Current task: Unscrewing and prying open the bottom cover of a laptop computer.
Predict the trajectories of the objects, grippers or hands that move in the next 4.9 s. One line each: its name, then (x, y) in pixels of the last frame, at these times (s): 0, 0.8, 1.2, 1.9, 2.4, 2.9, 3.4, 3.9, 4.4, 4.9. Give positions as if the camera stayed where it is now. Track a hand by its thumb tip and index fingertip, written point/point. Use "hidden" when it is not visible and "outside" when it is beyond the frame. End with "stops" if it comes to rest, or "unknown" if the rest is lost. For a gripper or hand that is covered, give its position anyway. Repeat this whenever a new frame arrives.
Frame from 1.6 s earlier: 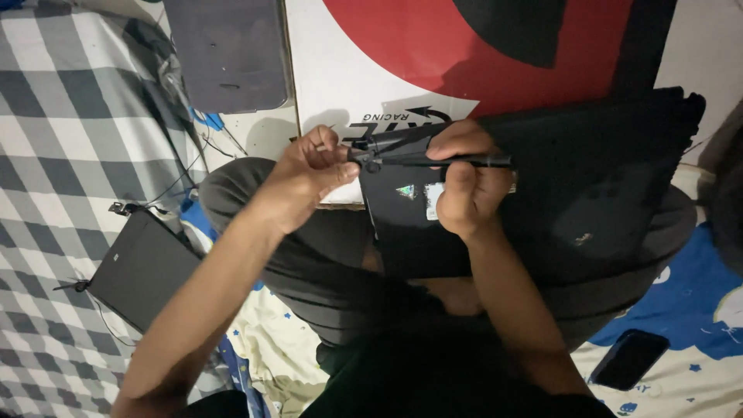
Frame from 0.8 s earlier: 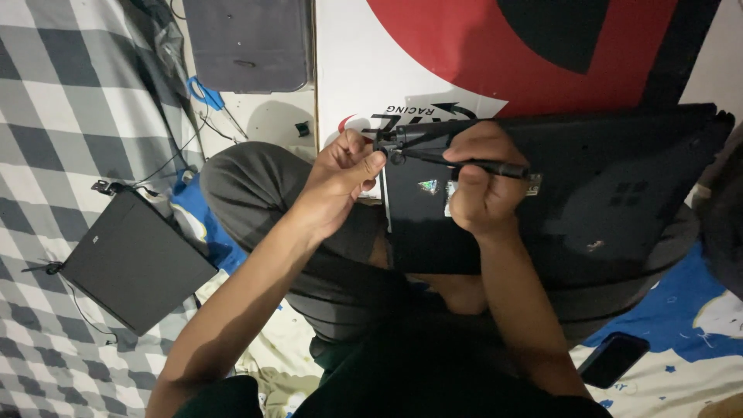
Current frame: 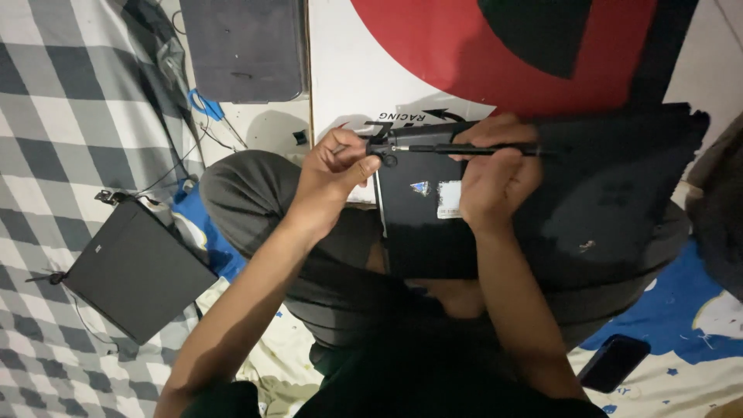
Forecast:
black laptop base with stickers: (534, 195) (510, 218) (510, 218) (510, 218) (510, 218) (510, 218) (517, 187) (503, 129) (485, 139) (518, 135)
black precision screwdriver: (470, 150) (518, 242) (501, 260) (489, 261) (547, 251) (641, 295) (666, 288) (660, 231) (619, 257) (433, 194)
left hand: (376, 159)/(358, 149) (417, 271)/(409, 234) (398, 297)/(397, 285) (390, 287)/(394, 278) (218, 88)/(220, 81) (211, 56)/(215, 44) (372, 263)/(378, 268) (379, 237)/(363, 206) (353, 245)/(342, 209) (382, 239)/(367, 170)
right hand: (512, 147)/(474, 147) (617, 250)/(553, 237) (577, 274)/(529, 259) (565, 275)/(518, 261) (617, 265)/(586, 247) (719, 316)/(678, 304) (654, 273)/(661, 262) (646, 224)/(648, 211) (636, 238)/(619, 231) (482, 175)/(444, 203)

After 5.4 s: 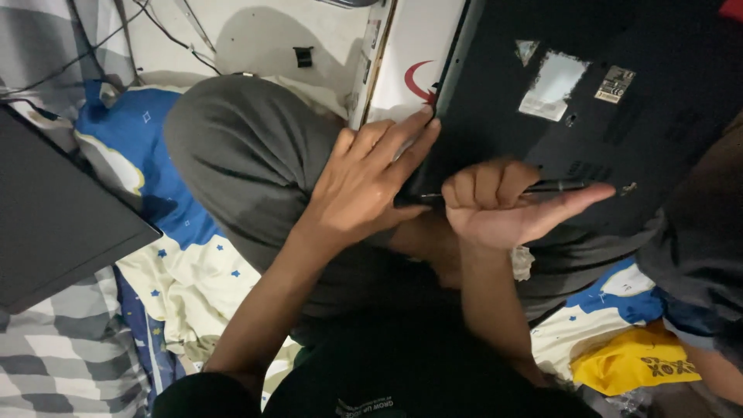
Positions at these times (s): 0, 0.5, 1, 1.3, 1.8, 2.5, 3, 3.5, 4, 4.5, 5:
black precision screwdriver: (511, 189) (485, 215) (444, 255) (453, 259) (467, 265) (468, 244) (468, 245) (461, 244) (470, 246) (459, 238) (457, 251)
left hand: (417, 207)/(437, 127) (431, 202)/(437, 128) (416, 211)/(436, 168) (451, 327)/(483, 312) (456, 308)/(490, 302) (448, 276)/(489, 278) (462, 283)/(482, 272) (444, 270)/(478, 276) (467, 274)/(499, 278) (474, 288)/(485, 288) (460, 300)/(487, 301)
right hand: (604, 198)/(507, 208) (553, 235)/(473, 227) (465, 295)/(448, 255) (427, 242)/(443, 241) (417, 246)/(417, 233) (421, 236)/(420, 223) (426, 241)/(413, 221) (432, 247)/(408, 220) (423, 230)/(423, 223) (416, 219)/(421, 210) (407, 232)/(409, 218)

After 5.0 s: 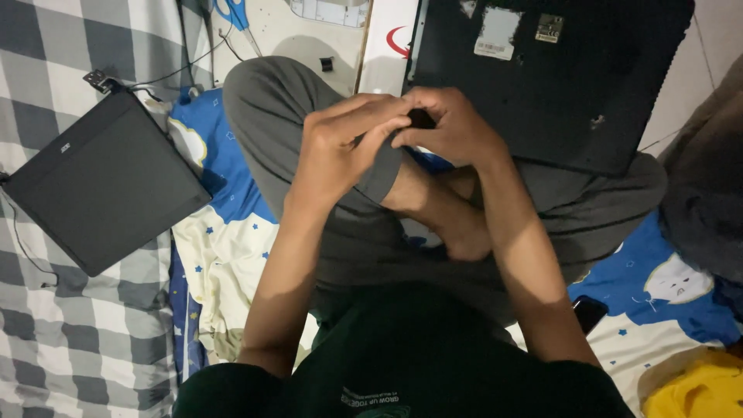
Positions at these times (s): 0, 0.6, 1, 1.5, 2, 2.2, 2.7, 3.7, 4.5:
black precision screwdriver: (416, 118) (416, 107) (412, 112) (415, 101) (415, 97) (414, 97) (422, 100) (432, 104) (414, 102)
left hand: (405, 119)/(417, 99) (404, 109)/(420, 75) (401, 113)/(409, 97) (393, 92)/(411, 62) (390, 77)/(413, 57) (391, 84)/(410, 70) (386, 92)/(405, 79) (389, 99)/(419, 93) (375, 115)/(386, 80)
right hand: (388, 138)/(389, 126) (400, 123)/(394, 116) (390, 127)/(389, 122) (398, 121)/(396, 114) (404, 123)/(399, 110) (399, 122)/(394, 109) (397, 119)/(398, 120) (402, 127)/(400, 124) (402, 114)/(392, 112)

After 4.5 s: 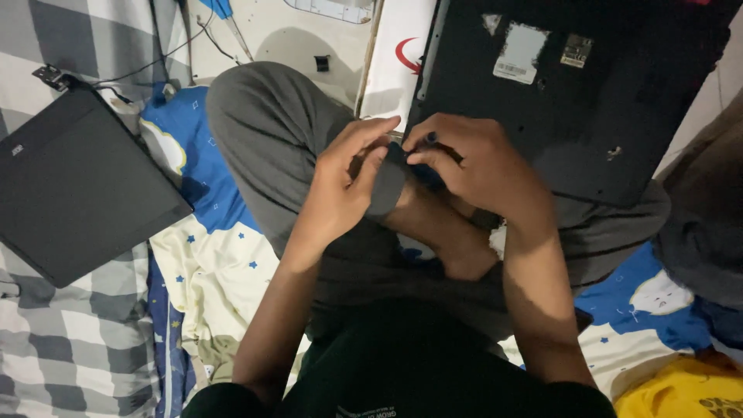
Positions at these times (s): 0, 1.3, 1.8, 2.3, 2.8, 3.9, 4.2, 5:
black precision screwdriver: (428, 139) (443, 154) (428, 159) (434, 160) (441, 162) (442, 163) hidden hidden
left hand: (383, 149)/(399, 114) (413, 165)/(403, 138) (396, 152)/(400, 134) (406, 171)/(438, 176) (436, 178)/(447, 177) (423, 166)/(443, 166) (418, 158)/(435, 156) (414, 167)/(433, 170)
right hand: (414, 151)/(403, 149) (410, 161)/(413, 156) (403, 163)/(409, 154) (415, 159)/(427, 179) (408, 164)/(403, 149) (404, 160)/(411, 154) (409, 144)/(423, 141) (407, 143)/(408, 150)

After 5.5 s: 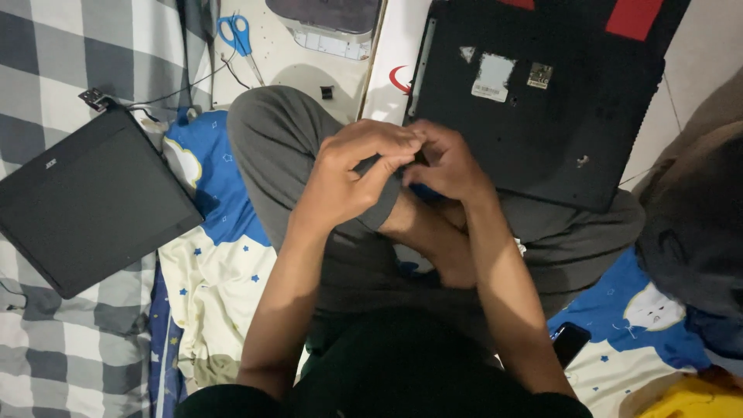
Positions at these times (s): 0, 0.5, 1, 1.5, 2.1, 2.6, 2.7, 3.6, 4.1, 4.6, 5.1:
black precision screwdriver: (418, 156) (417, 156) (416, 157) (415, 158) (410, 153) (406, 149) (409, 150) (410, 151) (397, 147) (435, 109) (442, 107)
left hand: (410, 149)/(423, 145) (413, 150)/(430, 148) (413, 150)/(426, 147) (410, 149)/(423, 145) (405, 147)/(416, 141) (414, 154)/(411, 128) (420, 157)/(415, 124) (418, 160)/(418, 113) (414, 157)/(423, 122) (377, 136)/(382, 126) (395, 155)/(389, 140)
right hand: (392, 169)/(393, 149) (391, 162)/(400, 151) (393, 156)/(389, 155) (392, 168)/(393, 152) (393, 154)/(393, 156) (390, 160)/(394, 152) (391, 161)/(394, 153) (393, 165)/(391, 158) (392, 170)/(394, 158) (410, 129)/(411, 117) (419, 124)/(419, 110)

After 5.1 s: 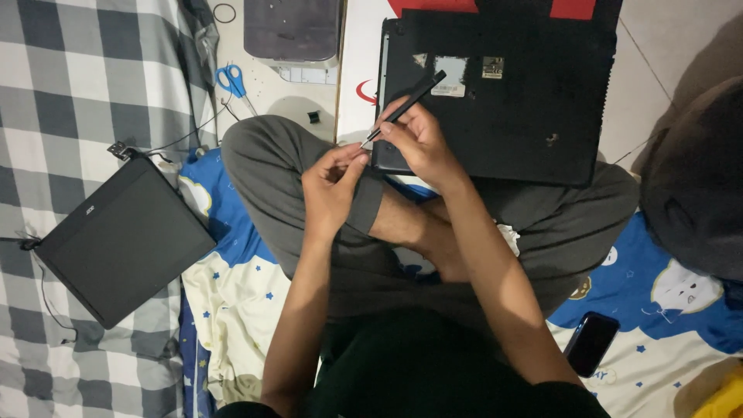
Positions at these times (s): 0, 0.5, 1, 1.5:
left hand: (368, 157)/(360, 144) (366, 151)/(362, 146) (328, 117)/(320, 122) outside

